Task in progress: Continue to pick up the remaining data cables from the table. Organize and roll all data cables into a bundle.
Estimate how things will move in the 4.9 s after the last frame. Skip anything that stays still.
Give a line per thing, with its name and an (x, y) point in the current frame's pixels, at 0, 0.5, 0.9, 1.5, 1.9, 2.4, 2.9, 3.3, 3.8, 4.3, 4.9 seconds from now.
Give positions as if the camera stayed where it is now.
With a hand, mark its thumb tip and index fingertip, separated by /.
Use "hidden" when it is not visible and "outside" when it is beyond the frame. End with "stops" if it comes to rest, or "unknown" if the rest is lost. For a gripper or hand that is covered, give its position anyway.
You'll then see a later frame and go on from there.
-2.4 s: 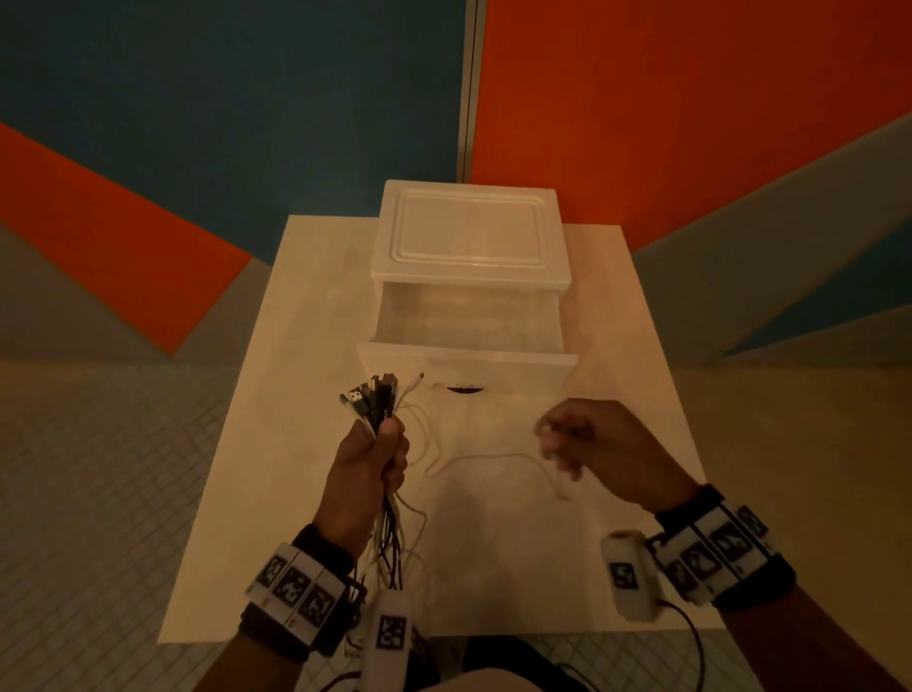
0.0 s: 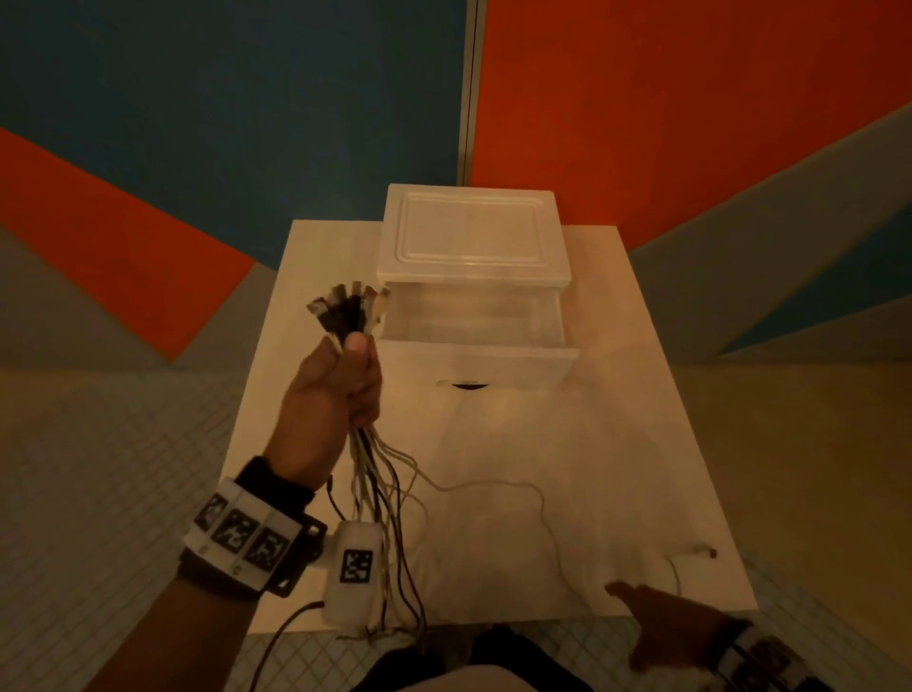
bundle of black and white data cables: (365, 442) (421, 451) (493, 460) (478, 387) (451, 387) (486, 379) (458, 359) (426, 410) (412, 441) (466, 449) (466, 402)
left hand: (360, 339)/(361, 362) (441, 342)/(441, 370) (400, 371)/(384, 350) (431, 395)/(419, 429) (309, 336)/(283, 369) (427, 356)/(408, 395) (414, 336)/(423, 376) (406, 320)/(416, 328) (422, 352)/(427, 307) (480, 431)/(475, 454) (433, 390)/(425, 446)
right hand: outside/(614, 596) (405, 460)/(391, 441) (449, 402)/(458, 436) (457, 420)/(487, 414) (535, 456)/(565, 473) (496, 456)/(498, 423) (465, 431)/(469, 415) (446, 491)/(449, 467) (477, 533)/(467, 516) (468, 467)/(478, 451) (500, 421)/(509, 425)

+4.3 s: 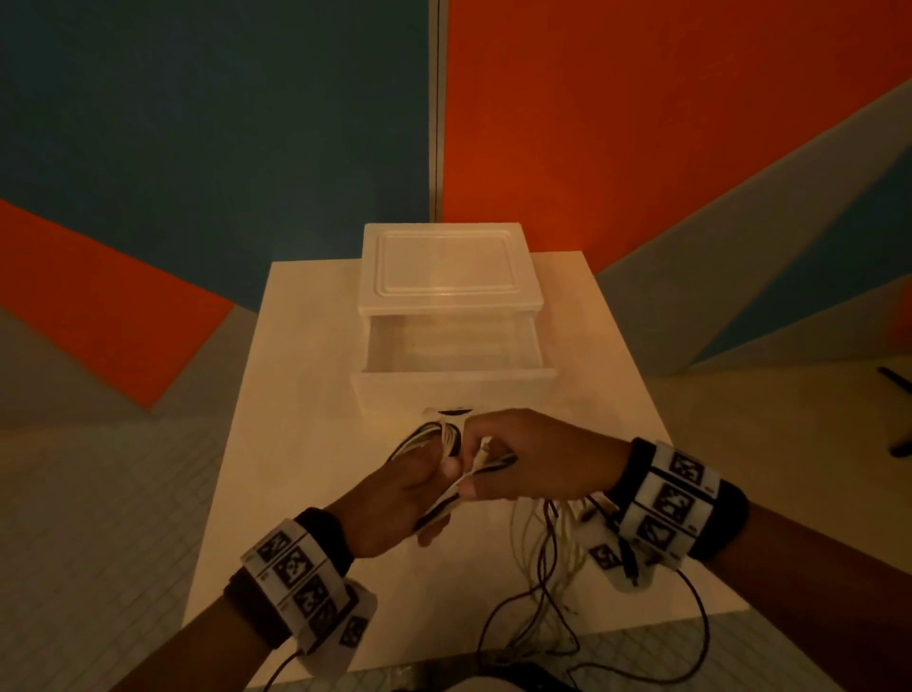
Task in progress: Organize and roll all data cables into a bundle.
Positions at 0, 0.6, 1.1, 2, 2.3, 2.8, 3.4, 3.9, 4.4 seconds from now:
bundle of black and white data cables: (456, 471) (453, 426) (408, 395) (411, 429) (412, 421) (402, 419) (447, 471) (440, 467) (422, 428)
left hand: (468, 452)/(465, 475) (421, 415)/(417, 470) (344, 375)/(361, 433) (394, 374)/(409, 413) (409, 357)/(426, 384) (451, 408)/(435, 422) (462, 447)/(472, 454) (439, 478)/(424, 474) (421, 399)/(391, 419)
right hand: (459, 488)/(468, 472) (486, 442)/(495, 445) (525, 461)/(525, 461) (432, 440)/(423, 417) (400, 468)/(402, 455) (432, 528)/(433, 511) (456, 496)/(443, 493) (489, 410)/(495, 416) (437, 462)/(430, 445)

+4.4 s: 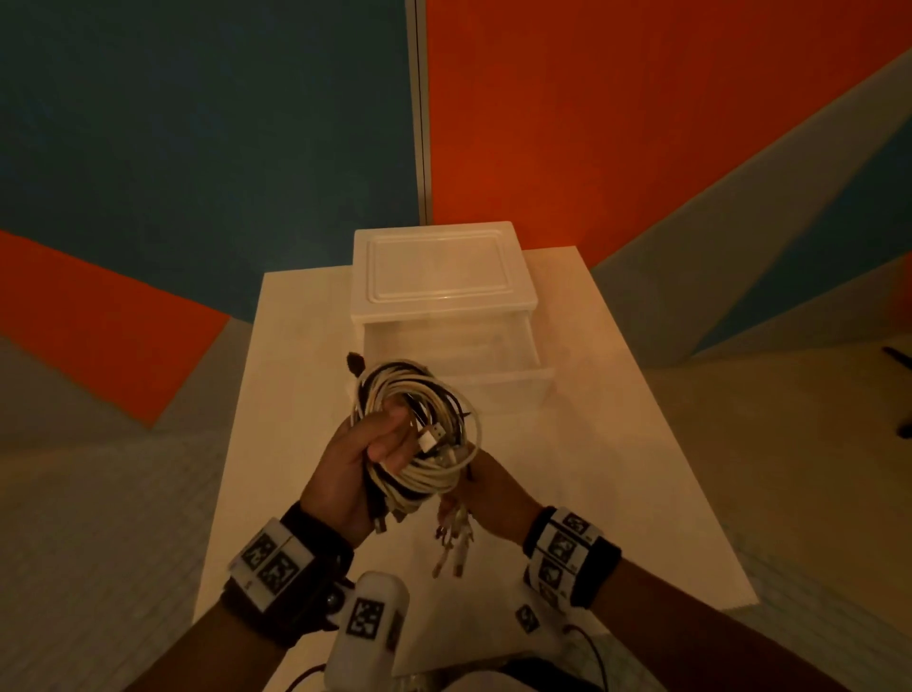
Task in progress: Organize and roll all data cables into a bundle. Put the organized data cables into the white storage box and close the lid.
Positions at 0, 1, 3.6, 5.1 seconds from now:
bundle of black and white data cables: (416, 439) (412, 422) (432, 314) (432, 257)
left hand: (410, 413)/(381, 434) (421, 425)/(433, 417) (391, 414)/(401, 396) (389, 482)/(389, 478)
right hand: (434, 472)/(427, 454) (440, 430)/(442, 410) (457, 349)/(467, 349) (449, 349)/(449, 355)

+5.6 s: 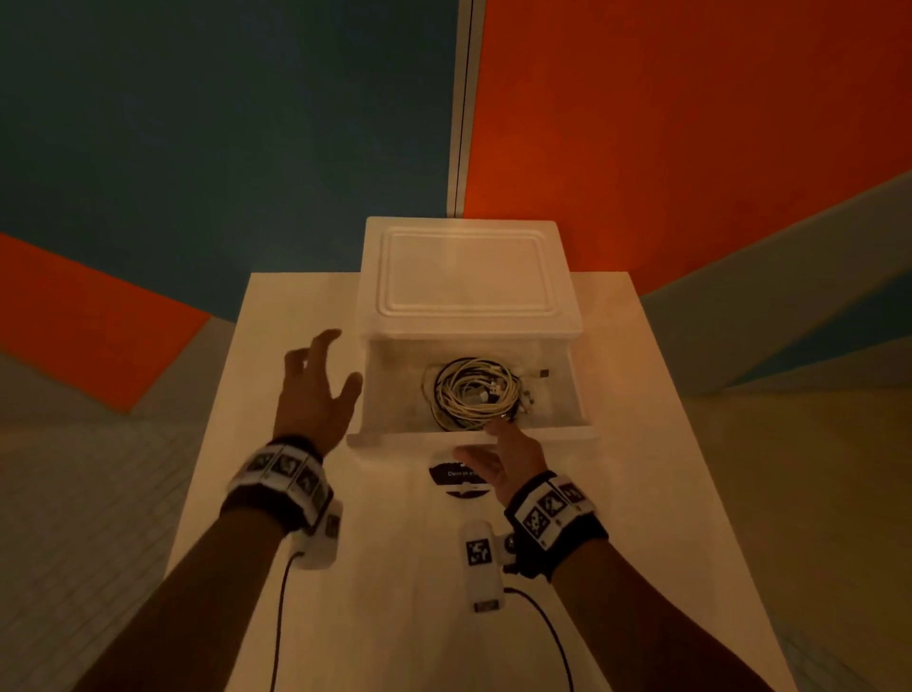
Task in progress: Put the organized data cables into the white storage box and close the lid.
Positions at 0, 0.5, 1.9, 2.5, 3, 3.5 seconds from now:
white plastic storage box with drawer: (469, 340) (481, 339) (479, 384) (471, 371) stops
left hand: (357, 377)/(337, 335) (361, 373)/(397, 338) (374, 388)/(344, 336) (371, 390)/(342, 336) unknown
right hand: (479, 424)/(476, 434) (481, 428)/(477, 438) (475, 445)/(469, 448) (475, 429)/(470, 422) unknown

